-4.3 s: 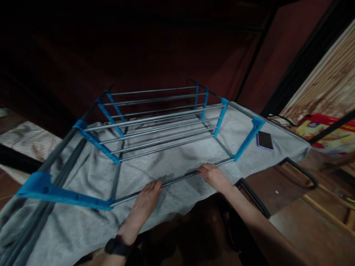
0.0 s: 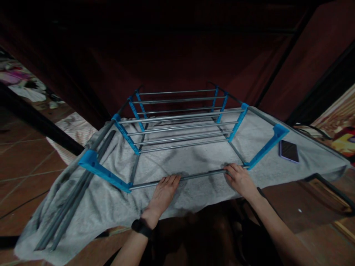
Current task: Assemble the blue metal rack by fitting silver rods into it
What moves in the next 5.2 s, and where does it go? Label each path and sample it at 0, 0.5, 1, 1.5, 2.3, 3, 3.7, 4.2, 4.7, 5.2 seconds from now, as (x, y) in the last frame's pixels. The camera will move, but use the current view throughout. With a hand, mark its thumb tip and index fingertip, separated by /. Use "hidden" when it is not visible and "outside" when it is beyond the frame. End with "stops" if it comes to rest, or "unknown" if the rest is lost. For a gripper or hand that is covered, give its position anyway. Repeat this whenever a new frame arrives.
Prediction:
silver metal rod: (86, 186) (86, 186) (86, 186) (86, 186) (74, 181) (77, 174) outside (95, 98) (196, 158) (196, 178)
left hand: (174, 185)/(181, 178) (175, 184)/(180, 182) (177, 183)/(180, 183) (176, 187)/(180, 181) (73, 215)/(74, 209) (84, 205)/(83, 205) (75, 201)/(88, 212) (119, 208)/(125, 217) (156, 200)/(152, 208) (163, 197)/(159, 200)
right hand: (228, 174)/(224, 170) (227, 173)/(224, 172) (227, 173)/(224, 173) (223, 176)/(219, 172) (214, 180)/(205, 173) (210, 179)/(200, 174) (210, 179)/(201, 174) (211, 180)/(201, 173) (216, 169)/(212, 164) (226, 165)/(228, 158)

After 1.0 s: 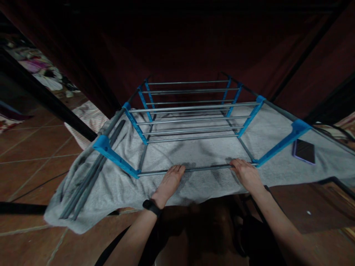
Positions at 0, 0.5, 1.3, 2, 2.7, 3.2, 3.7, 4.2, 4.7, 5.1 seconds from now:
silver metal rod: (99, 169) (99, 169) (89, 163) (92, 157) outside (108, 80) (206, 149) (203, 169) (205, 170) (199, 166)
left hand: (182, 174)/(186, 174) (181, 177)/(186, 172) (89, 193)/(89, 189) (98, 185)/(97, 185) (91, 181)/(102, 192) (129, 191)/(134, 200) (162, 188)/(159, 194) (169, 185)/(164, 188) (169, 181)/(167, 181) (169, 173)/(170, 170)
right hand: (233, 168)/(230, 168) (229, 171)/(225, 166) (219, 174)/(210, 167) (215, 173)/(205, 167) (215, 173)/(206, 168) (216, 173)/(207, 166) (223, 163)/(218, 158) (234, 159)/(236, 153) (238, 155)/(238, 155) (234, 156)/(236, 157)

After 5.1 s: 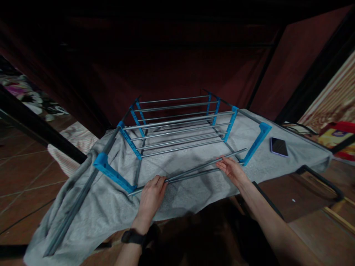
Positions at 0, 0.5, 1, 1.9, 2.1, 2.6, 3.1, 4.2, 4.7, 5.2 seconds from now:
silver metal rod: (192, 170) (192, 175) (194, 181) (200, 182) (199, 182) (200, 181) (198, 179) (193, 184) (197, 183) (193, 185)
left hand: (166, 183)/(166, 181) (169, 185)/(172, 182) (177, 191)/(179, 188) (176, 194)/(183, 189) (174, 193)/(182, 188) (168, 192)/(173, 190) (164, 193)/(164, 193) unknown
right hand: (222, 158)/(224, 159) (221, 164)/(222, 164) (225, 171)/(225, 169) (232, 171)/(233, 171) (232, 172)/(233, 170) (231, 170)/(234, 170) (232, 170)/(233, 169) (234, 171)/(234, 170) (236, 171)/(238, 171) (237, 172)/(238, 170)

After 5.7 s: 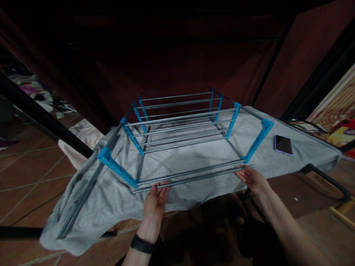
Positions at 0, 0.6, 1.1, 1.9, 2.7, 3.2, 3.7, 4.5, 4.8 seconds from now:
left hand: (156, 187)/(159, 184) (157, 185)/(158, 186) (163, 184)/(162, 182) (156, 185)/(157, 183) (153, 185)/(156, 183) (154, 184)/(156, 185) (155, 185)/(157, 183) (166, 186)/(166, 182) (168, 186)/(169, 184)
right hand: (244, 169)/(244, 167) (244, 169)/(244, 166) (242, 167)/(242, 166) (241, 167)/(241, 165) (239, 166)/(239, 165) (238, 166)/(238, 164) (238, 166)/(239, 165) (235, 166)/(237, 165) (234, 167)/(236, 166)

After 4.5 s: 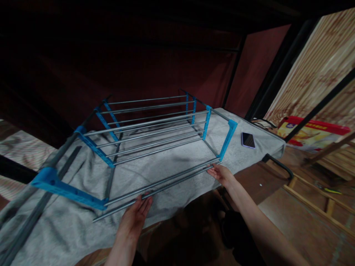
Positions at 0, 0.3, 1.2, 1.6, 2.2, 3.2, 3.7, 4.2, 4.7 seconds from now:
silver metal rod: (173, 185) (174, 184) (171, 185) (172, 186) (168, 188) (176, 184) (182, 180) (179, 181) (169, 186)
left hand: (142, 200)/(142, 196) (144, 200)/(145, 197) (148, 199)/(147, 196) (154, 199)/(153, 193) (163, 194)/(162, 189) (162, 192)/(163, 188) (150, 194)/(149, 192) (147, 194)/(146, 194) (165, 189)/(161, 189)
right hand: (212, 166)/(213, 165) (211, 167)/(212, 166) (211, 166)/(213, 166) (210, 167)/(212, 166) (209, 168)/(210, 167) (208, 169)/(208, 168) (216, 167)/(215, 164) (213, 167)/(213, 165) (206, 172)/(207, 171)

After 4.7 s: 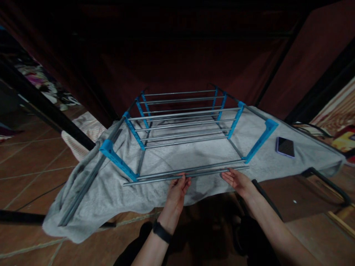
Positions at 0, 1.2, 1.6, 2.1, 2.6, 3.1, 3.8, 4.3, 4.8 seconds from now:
silver metal rod: (190, 176) (181, 146) (205, 179) (188, 183) (195, 177) (198, 177) (201, 176) stops
left hand: (186, 177)/(183, 176) (195, 180)/(193, 170) (198, 187)/(200, 182) (187, 185)/(189, 181) (175, 183)/(178, 182) (168, 185)/(171, 184) (165, 185)/(171, 183) (169, 185)/(174, 184) (171, 186)/(176, 182)
right hand: (228, 171)/(229, 170) (220, 173)/(217, 172) (225, 171)/(223, 168) (223, 170)/(224, 169) (227, 168)/(229, 169) (235, 168)/(237, 168) (238, 169)/(239, 168) (236, 168)/(238, 168) (235, 169)/(236, 168)

